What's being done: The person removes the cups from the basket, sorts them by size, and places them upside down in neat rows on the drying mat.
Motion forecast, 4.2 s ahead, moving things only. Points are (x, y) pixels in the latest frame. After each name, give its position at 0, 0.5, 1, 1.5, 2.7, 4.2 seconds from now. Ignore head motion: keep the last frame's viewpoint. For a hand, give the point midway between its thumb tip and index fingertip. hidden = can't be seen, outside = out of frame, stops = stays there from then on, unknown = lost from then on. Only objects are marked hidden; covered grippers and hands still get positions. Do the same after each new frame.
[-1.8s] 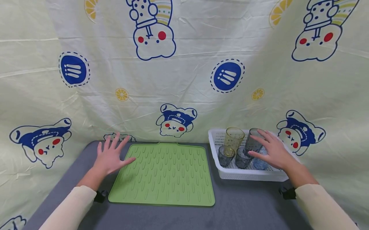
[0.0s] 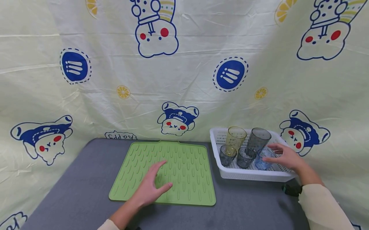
small blue glass: (264, 160) (264, 160) (263, 160) (265, 160) (264, 156) (227, 157)
left hand: (177, 171) (180, 173) (184, 173) (189, 169) (197, 164) (209, 161)
right hand: (270, 152) (270, 155) (270, 156) (271, 156) (268, 152) (233, 156)

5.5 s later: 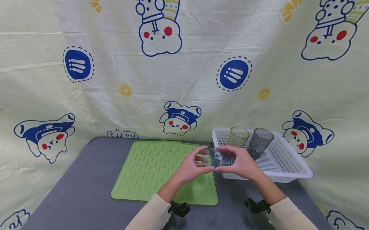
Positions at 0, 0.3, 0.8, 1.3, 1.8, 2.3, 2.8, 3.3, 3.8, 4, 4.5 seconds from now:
small blue glass: (219, 158) (218, 158) (214, 159) (210, 161) (206, 160) (198, 159) (189, 159) (181, 157) (176, 154) (175, 153) (169, 151)
left hand: (217, 156) (216, 156) (212, 157) (208, 159) (200, 162) (182, 171) (159, 176) (146, 180) (138, 181) (135, 181) (134, 181)
right hand: (222, 158) (221, 157) (222, 156) (221, 159) (216, 158) (208, 157) (199, 157) (191, 155) (186, 152) (185, 151) (177, 148)

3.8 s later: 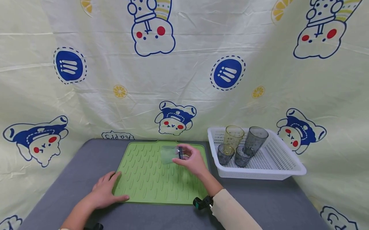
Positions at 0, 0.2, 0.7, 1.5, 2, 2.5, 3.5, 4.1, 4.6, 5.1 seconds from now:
small blue glass: (171, 155) (170, 153) (165, 152) (154, 150) (148, 149) (145, 150) (139, 153) stops
right hand: (181, 152) (180, 151) (173, 148) (162, 146) (156, 145) (152, 146) (147, 148) (147, 149) (152, 150) (164, 152)

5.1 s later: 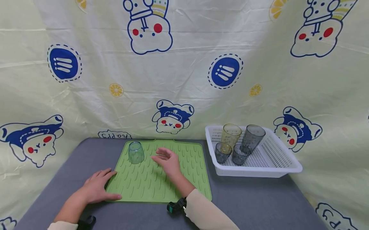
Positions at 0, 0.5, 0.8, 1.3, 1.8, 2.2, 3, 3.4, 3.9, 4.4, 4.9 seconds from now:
left hand: (127, 182) (127, 182) (127, 182) (128, 182) (128, 182) (129, 181) (148, 175) (158, 171) (170, 171) (179, 176) (188, 180)
right hand: (162, 151) (176, 156) (182, 162) (192, 171) (211, 165) (226, 160) (240, 152) (245, 146) (247, 142) (246, 143) (247, 146)

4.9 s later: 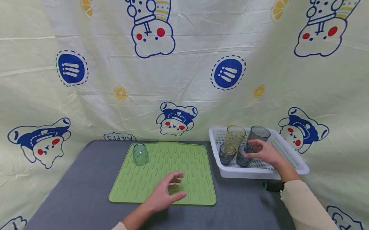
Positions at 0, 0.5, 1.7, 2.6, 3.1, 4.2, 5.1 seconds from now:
small dark gray glass: (244, 157) (244, 156) (244, 156) (244, 153) (242, 152) (225, 155) (217, 158)
left hand: (192, 181) (198, 183) (201, 178) (204, 172) (207, 166) (214, 158) (217, 156)
right hand: (251, 148) (251, 151) (251, 154) (251, 150) (248, 148) (233, 152) (222, 157)

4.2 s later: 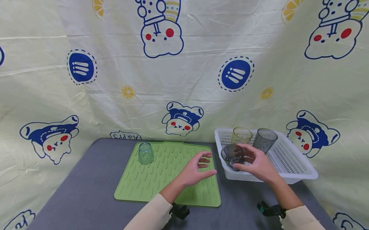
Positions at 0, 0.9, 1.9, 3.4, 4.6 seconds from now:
small dark gray glass: (233, 157) (225, 160) (222, 162) (208, 165) (192, 159)
left hand: (220, 160) (223, 158) (221, 159) (205, 162) (177, 171)
right hand: (240, 154) (228, 159) (228, 159) (219, 164) (203, 157)

